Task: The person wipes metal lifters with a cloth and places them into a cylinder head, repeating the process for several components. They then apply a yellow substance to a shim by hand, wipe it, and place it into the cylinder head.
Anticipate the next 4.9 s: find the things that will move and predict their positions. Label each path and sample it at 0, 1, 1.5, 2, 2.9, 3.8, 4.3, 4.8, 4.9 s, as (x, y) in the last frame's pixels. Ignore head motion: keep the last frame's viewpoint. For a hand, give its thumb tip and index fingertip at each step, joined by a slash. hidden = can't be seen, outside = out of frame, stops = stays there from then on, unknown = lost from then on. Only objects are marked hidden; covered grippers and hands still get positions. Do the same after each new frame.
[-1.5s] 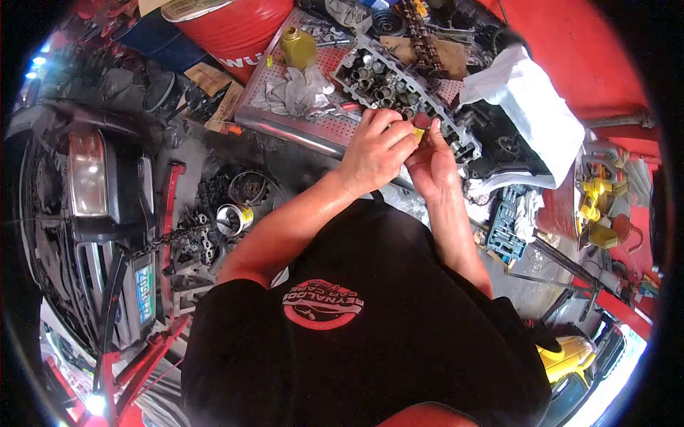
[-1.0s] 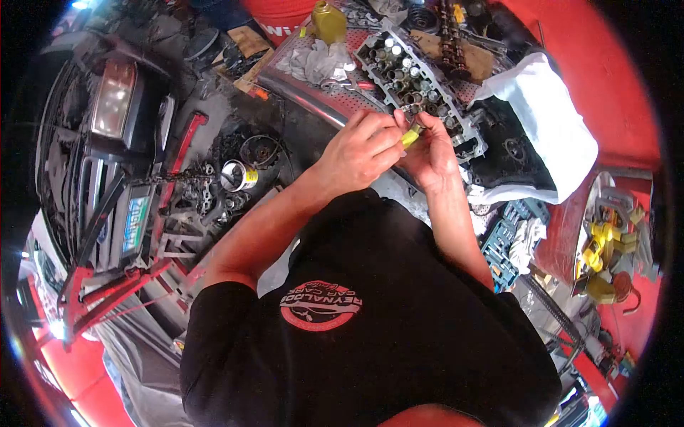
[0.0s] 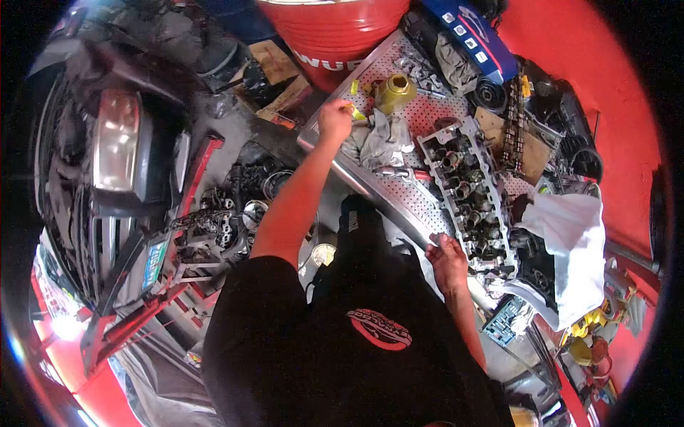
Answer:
cylindrical metal valve lifter: (435, 239) (404, 151) hidden hidden hidden (397, 165) hidden hidden hidden
strip of yellow tape: (357, 113) (365, 89) stops
dirty grey cloth: (383, 140) (381, 119) (383, 127) (374, 120) (375, 119) (382, 126) (388, 121) (397, 134) (392, 130)
left hand: (351, 108)/(350, 104) (386, 149)/(391, 135) (380, 116)/(383, 115) (406, 132)/(407, 125) (402, 142)/(402, 134) (375, 117)/(372, 121) (396, 171)/(399, 161) (397, 163)/(402, 162) (391, 171)/(393, 166)
right hand: (446, 236)/(438, 237) (409, 143)/(400, 143) (395, 134)/(396, 134) (403, 142)/(404, 131) (408, 134)/(383, 133) (398, 154)/(401, 150) (411, 132)/(406, 131) (412, 143)/(406, 138) (408, 147)/(402, 145)

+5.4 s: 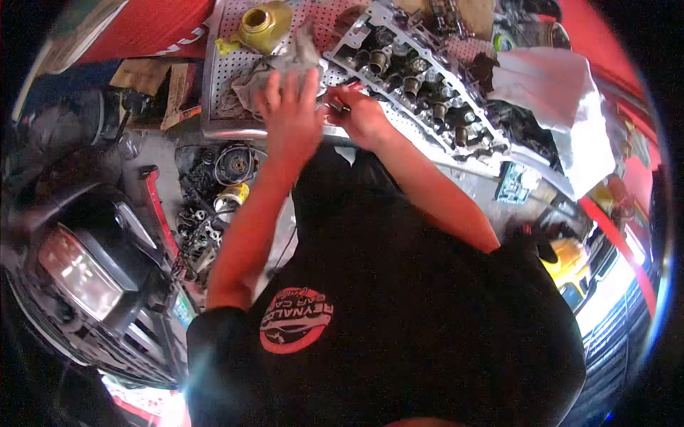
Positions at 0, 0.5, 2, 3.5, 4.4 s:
cylindrical metal valve lifter: (336, 104) (405, 178) (403, 136) (468, 162) (480, 171)
dirty grey cloth: (280, 77) (307, 122) stops
aluminium engine cylinder head: (419, 88) (419, 88) (428, 79) hidden (429, 74)
left hand: (319, 102)/(312, 70) (406, 183)/(400, 171) (395, 147)/(402, 127) (448, 168)/(476, 141) (462, 168)/(477, 152)
right hand: (345, 85)/(330, 92) (407, 163)/(397, 168) (429, 23)/(418, 32) unknown

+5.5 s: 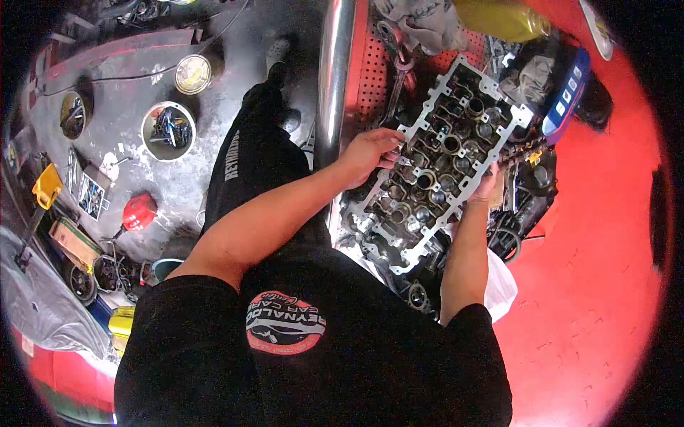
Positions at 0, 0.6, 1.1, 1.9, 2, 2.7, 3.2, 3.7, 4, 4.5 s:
cylindrical metal valve lifter: (393, 152) (396, 151) (397, 148) (408, 142) (423, 139) (432, 142) (432, 143) (432, 140) hidden hidden
left hand: (395, 141)/(404, 140) (398, 142)/(407, 140) (396, 140)/(405, 139) (417, 149)/(412, 135) (425, 149)/(423, 131) (434, 147)/(430, 135) (430, 150)/(432, 134) (435, 148)/(431, 131) (433, 149)/(433, 136) (432, 148)/(433, 139)
right hand: (495, 158)/(486, 147) (504, 136)/(490, 126) (496, 134)/(483, 124) (506, 148)/(486, 139) (503, 149)/(485, 142) stops

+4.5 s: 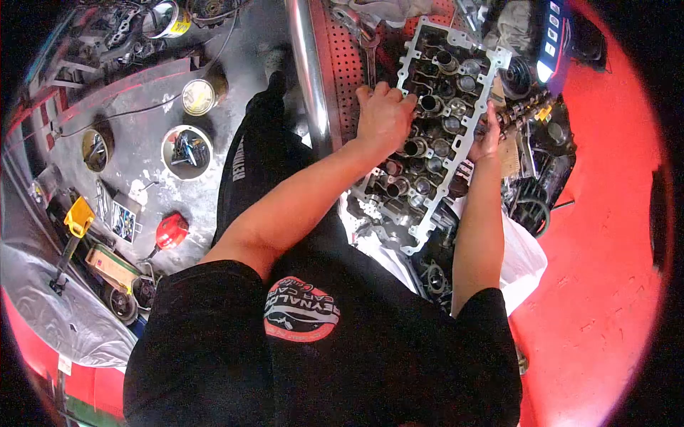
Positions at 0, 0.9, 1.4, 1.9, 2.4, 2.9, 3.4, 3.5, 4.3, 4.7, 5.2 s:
dirty grey cloth: (389, 10) (389, 10) (389, 10) (389, 10) (389, 10) (389, 10) (389, 10) (389, 10) outside outside outside
aluminium engine cylinder head: (430, 130) (433, 130) (433, 133) (431, 132) (430, 133) (429, 132) (389, 125) stops
left hand: (414, 114)/(412, 104) (405, 121)/(404, 116) (420, 114)/(404, 111) (410, 106)/(378, 77) (419, 113)/(398, 97) (417, 112)/(398, 99) (369, 104)/(349, 90) (358, 91)/(349, 79) outside outside outside
right hand: (491, 103)/(475, 101) (491, 104)/(471, 102) (492, 114)/(477, 107) (486, 114)/(469, 108) (485, 113)/(470, 106) (486, 114)/(468, 105) (495, 121)/(493, 119) (510, 134)/(509, 131) outside unknown

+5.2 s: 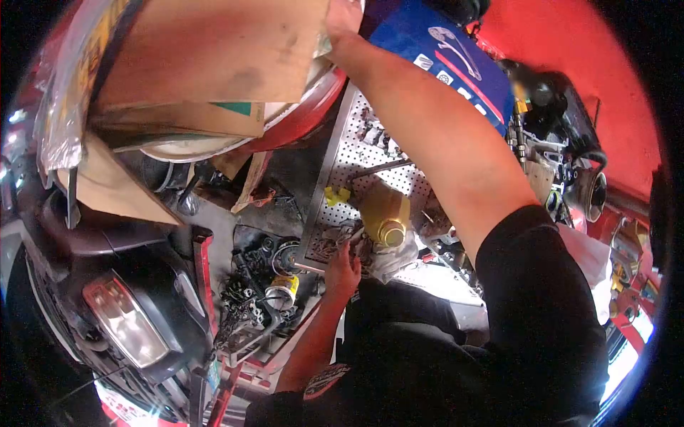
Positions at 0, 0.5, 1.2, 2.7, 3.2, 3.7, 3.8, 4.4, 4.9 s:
cylindrical metal valve lifter: hidden (411, 41) (506, 412) (503, 388) (505, 381) (501, 378) (502, 388) (480, 331) (478, 328)
strip of yellow tape: hidden (398, 28) (508, 367) (494, 352) (493, 350) (492, 349) (490, 346) (347, 258) (322, 175)
left hand: (357, 258)/(346, 240) (342, 268)/(334, 256) (502, 412)/(495, 420) (492, 395)/(494, 401) (496, 390)/(496, 389) (491, 390)/(494, 390) (480, 391)/(487, 391) (339, 299)/(335, 295) (322, 185)/(324, 185)
right hand: (308, 7)/outside (443, 30)/(397, 36) (514, 410)/(502, 409) (515, 387)/(501, 385) (516, 379)/(508, 370) (513, 375)/(507, 375) (512, 385)/(508, 386) (493, 317)/(484, 329) (462, 335)/(485, 318)

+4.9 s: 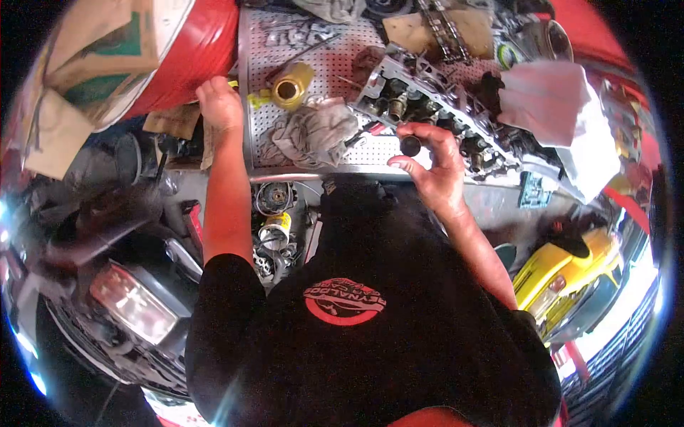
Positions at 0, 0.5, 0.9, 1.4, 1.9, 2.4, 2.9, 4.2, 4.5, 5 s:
dirty grey cloth: (313, 133) (313, 133) (313, 133) (313, 133) (317, 131) (310, 152) (292, 148) (307, 133) (306, 132) (326, 156)
cylindrical metal valve lifter: (410, 145) (386, 136) (387, 140) (393, 145) (381, 138) (360, 139) (343, 145) hidden (332, 148) (369, 180)
strip of yellow tape: (233, 83) (253, 97) (247, 93) (257, 93) stops
left hand: (226, 85)/(226, 85) (273, 108)/(264, 100) (241, 96)/(237, 98) (279, 115)/(270, 102) (317, 147)/(310, 140) (351, 140)/(351, 127) (337, 140)/(334, 127) (316, 150)/(309, 136) (314, 142)/(289, 123) (376, 188)/(366, 172)
right hand: (393, 160)/(414, 130) (372, 152)/(384, 128) (373, 155)/(384, 133) (380, 154)/(390, 138) (394, 123)/(380, 134) (355, 125)/(343, 128) (334, 155)/(331, 143) (312, 140)/(305, 143) (334, 140)/(330, 144) (373, 174)/(372, 184)

